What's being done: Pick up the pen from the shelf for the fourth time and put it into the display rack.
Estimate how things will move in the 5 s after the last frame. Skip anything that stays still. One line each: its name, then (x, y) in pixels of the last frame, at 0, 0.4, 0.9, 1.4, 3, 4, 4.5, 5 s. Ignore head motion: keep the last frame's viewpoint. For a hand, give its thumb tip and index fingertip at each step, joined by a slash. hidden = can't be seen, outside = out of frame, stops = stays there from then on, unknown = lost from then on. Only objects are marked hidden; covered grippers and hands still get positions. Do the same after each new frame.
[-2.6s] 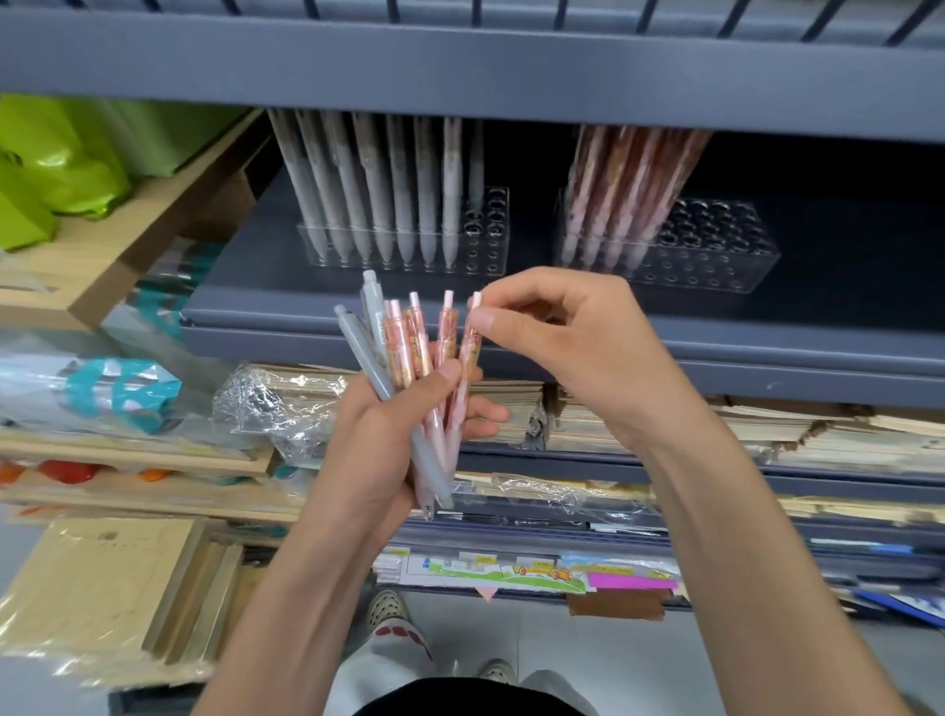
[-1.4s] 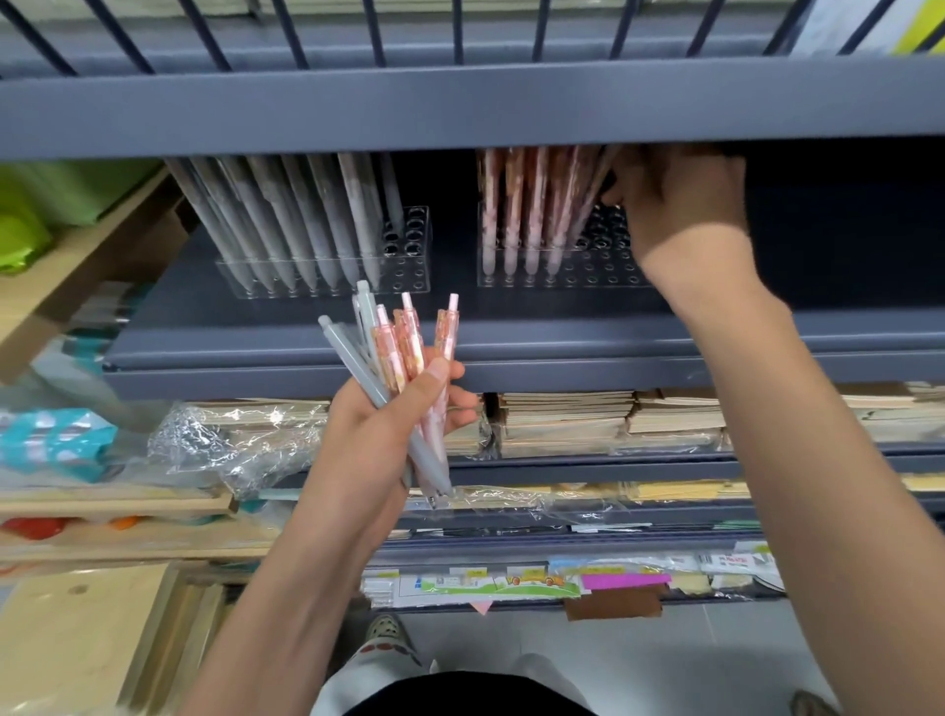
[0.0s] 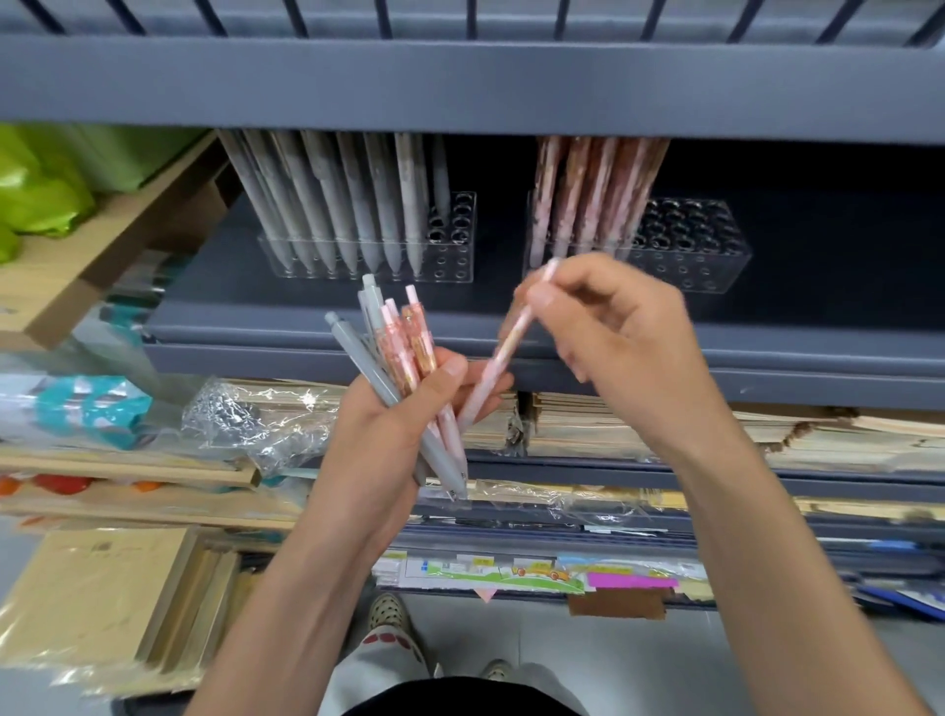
pink patterned pen: (506, 347) (791, 203) (659, 201) (653, 204) (666, 184) hidden hidden hidden
pink patterned pen: (425, 357) (445, 338) (457, 363) (438, 366) (511, 355) (580, 396) (794, 232) (689, 183)
pink patterned pen: (405, 363) (426, 347) (433, 344) (414, 347) (483, 346) (548, 368) (517, 343) (523, 397)
light gray pen: (375, 317) (406, 317) (413, 328) (393, 324) (465, 316) (531, 335) (502, 321) (495, 337)
gray pen: (387, 393) (408, 385) (410, 388) (397, 392) (473, 388) (521, 401) (494, 383) (485, 398)
left hand: (460, 367)/(467, 365) (473, 344)/(465, 372) (453, 343)/(481, 355) (428, 357)/(457, 353) (515, 344)/(531, 346) (576, 374)/(590, 378) (535, 347)/(521, 388) (534, 366)/(543, 382)
right hand: (533, 289)/(522, 301) (887, 189)/(873, 186) (702, 136)/(686, 172) (703, 146)/(682, 165) (721, 134)/(693, 142) (603, 340)/(592, 338) (903, 192)/(875, 201) (744, 154)/(727, 160)

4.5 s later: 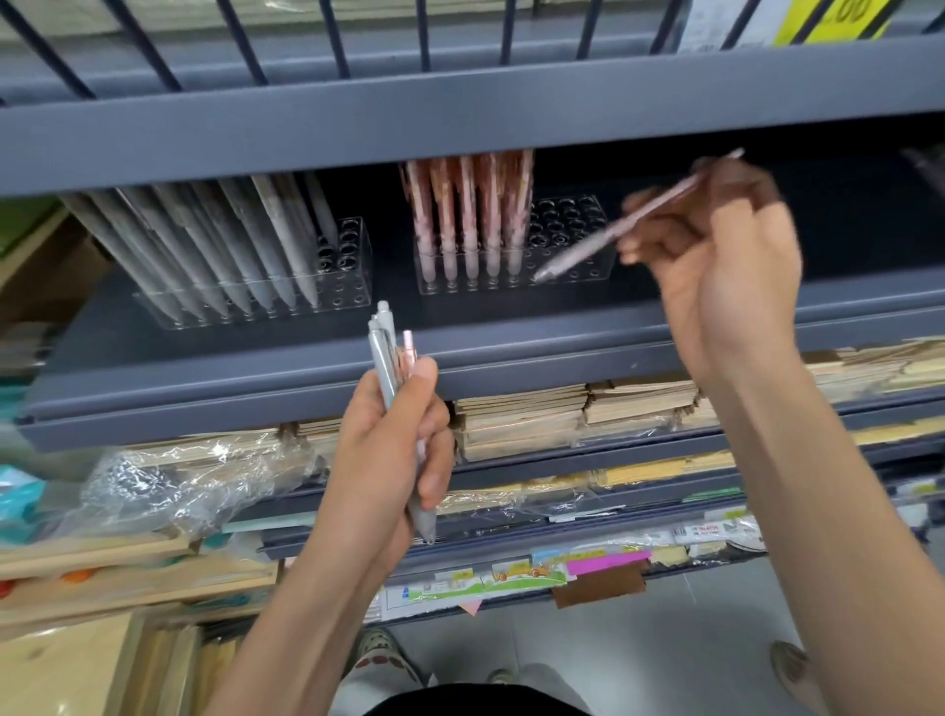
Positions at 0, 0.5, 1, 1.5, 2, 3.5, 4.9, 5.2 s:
pink patterned pen: (638, 217) (550, 183) hidden hidden hidden hidden hidden hidden
pink patterned pen: (409, 359) (420, 409) (426, 412) (467, 409) (549, 335) hidden hidden hidden
light gray pen: (390, 340) (382, 358) (388, 377) (429, 372) (463, 367) (397, 394) (314, 219) (316, 222)
gray pen: (393, 402) (382, 418) (374, 429) (414, 421) (447, 420) (365, 412) (217, 391) (200, 394)
left hand: (427, 360)/(420, 401) (424, 378)/(439, 392) (413, 384)/(458, 398) (458, 381)/(471, 397) (486, 380)/(499, 391) (391, 378)/(405, 398) (210, 375)/(245, 353) (201, 399)/(217, 399)
right hand: (712, 172)/(693, 182) (591, 152)/(577, 160) (549, 137)/(543, 158) (502, 330)/(497, 336) (603, 261)/(586, 265) (494, 238)/(484, 248) (306, 167)/(337, 147) (314, 170)/(335, 162)

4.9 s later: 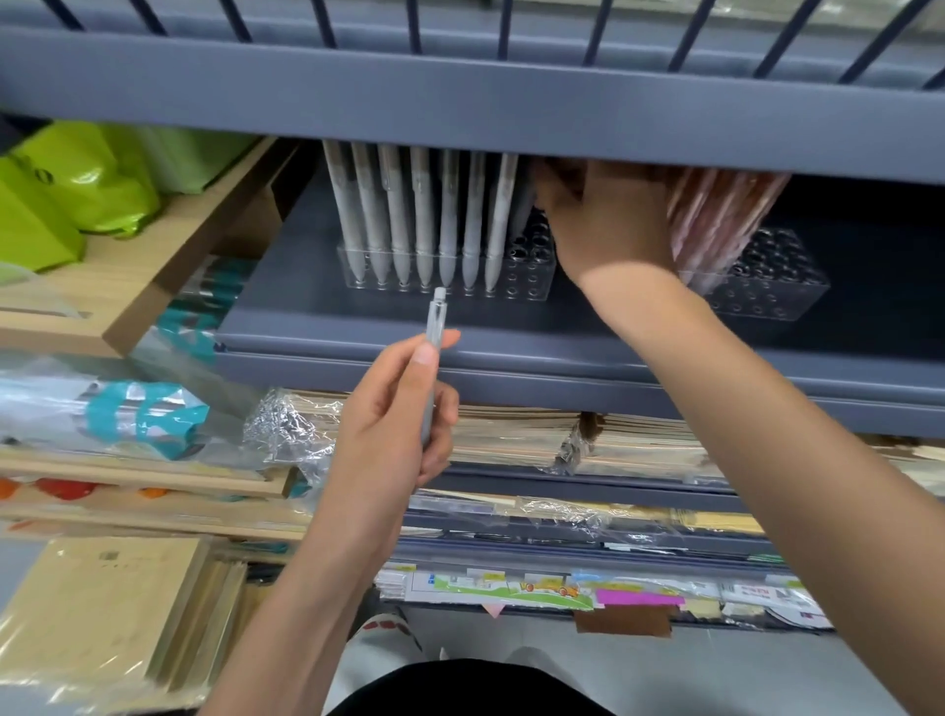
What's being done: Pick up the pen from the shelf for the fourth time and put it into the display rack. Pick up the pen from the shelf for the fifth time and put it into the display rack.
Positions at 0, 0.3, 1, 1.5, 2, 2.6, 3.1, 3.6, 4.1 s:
gray pen: (433, 362) (417, 361) (485, 362) (622, 227) (533, 198) (524, 207) (522, 207) hidden hidden
left hand: (423, 344)/(458, 329) (413, 365)/(422, 369) (465, 394)/(466, 372) (414, 269)/(343, 204) (404, 269)/(381, 232) (402, 265)/(379, 227) (389, 256)/(348, 208) (359, 554)/(375, 557) outside
right hand: (538, 155)/(558, 139) (539, 159)/(547, 153) (499, 325)/(493, 323) (675, 205)/(638, 231) (531, 179)/(548, 177) (518, 198)/(527, 200) (567, 225)/(546, 208) (662, 667)/(644, 661) outside

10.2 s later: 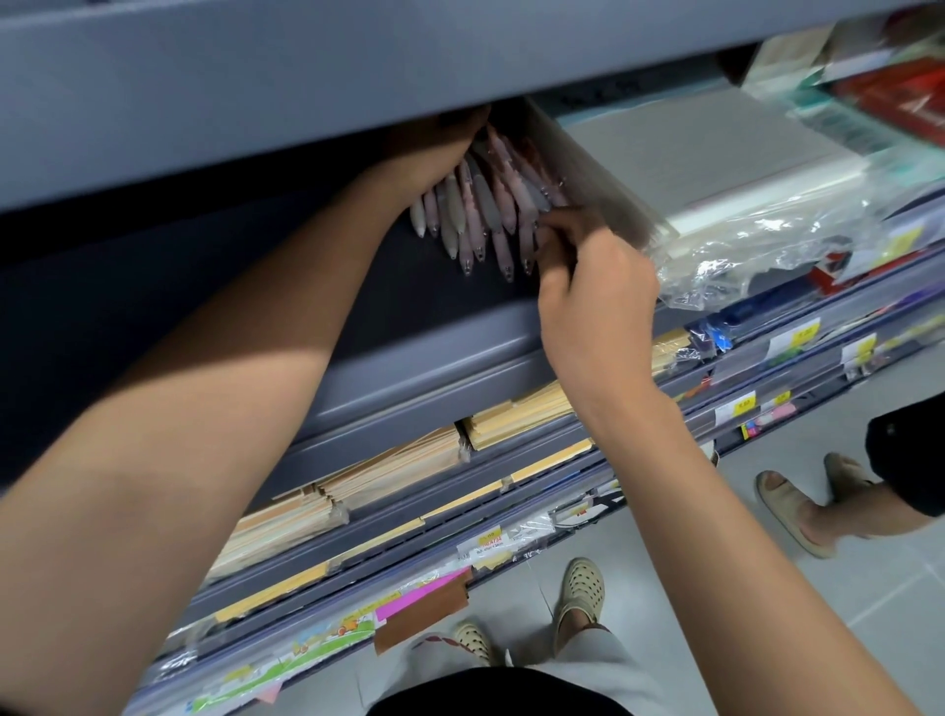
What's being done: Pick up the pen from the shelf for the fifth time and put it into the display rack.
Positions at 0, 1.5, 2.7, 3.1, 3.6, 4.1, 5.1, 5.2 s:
bunch of pink and gray pens: (467, 207) (476, 208) (508, 226) (476, 214) (480, 216) (420, 293) hidden hidden
pink patterned pen: hidden hidden (549, 186) (538, 181) (544, 208) (579, 239) outside outside
left hand: (488, 101)/(463, 100) (501, 138)/(449, 169) (476, 224)/(450, 261) (429, 210)/(421, 227) (435, 219)/(425, 220) (414, 269)/(414, 265) outside unknown
right hand: (567, 254)/(558, 244) (569, 253)/(551, 251) (542, 248)/(554, 251) (532, 237)/(552, 224) (570, 255)/(577, 293) (574, 298)/(567, 305) outside outside

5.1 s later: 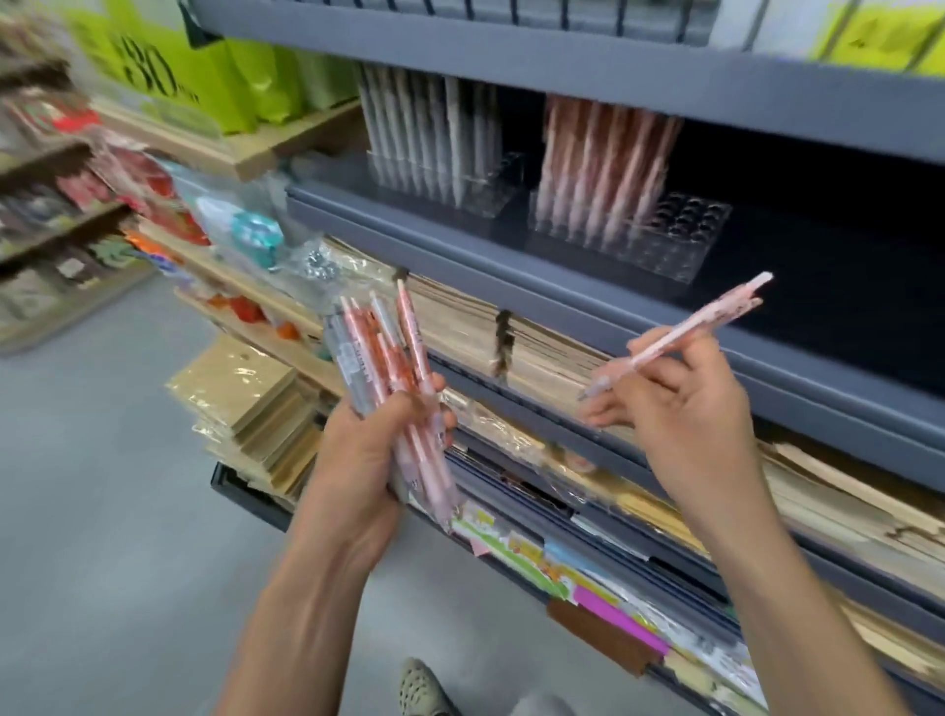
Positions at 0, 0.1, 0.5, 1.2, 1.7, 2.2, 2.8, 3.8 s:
bunch of pink and gray pens: (396, 396) (362, 368) (411, 293) (463, 263) (442, 268) (515, 291) (517, 278) (500, 252)
pink patterned pen: (679, 334) (635, 304) (713, 209) (657, 183) (642, 187) stops
pink patterned pen: (418, 351) (387, 328) (442, 271) (496, 246) (474, 251) (562, 285) (769, 180) (674, 184)
left hand: (431, 411)/(432, 375) (392, 384)/(401, 355) (444, 308)/(445, 277) (486, 280)/(497, 257) (470, 288)/(481, 262) (539, 312)/(561, 291) (564, 273)/(556, 265) (556, 278)/(552, 270)
right hand: (619, 366)/(629, 347) (596, 317)/(588, 312) (669, 226)/(685, 199) (663, 217)/(681, 173) (652, 199)/(664, 199) (582, 252)/(576, 268) (797, 200)/(814, 173) (719, 151)/(725, 143)

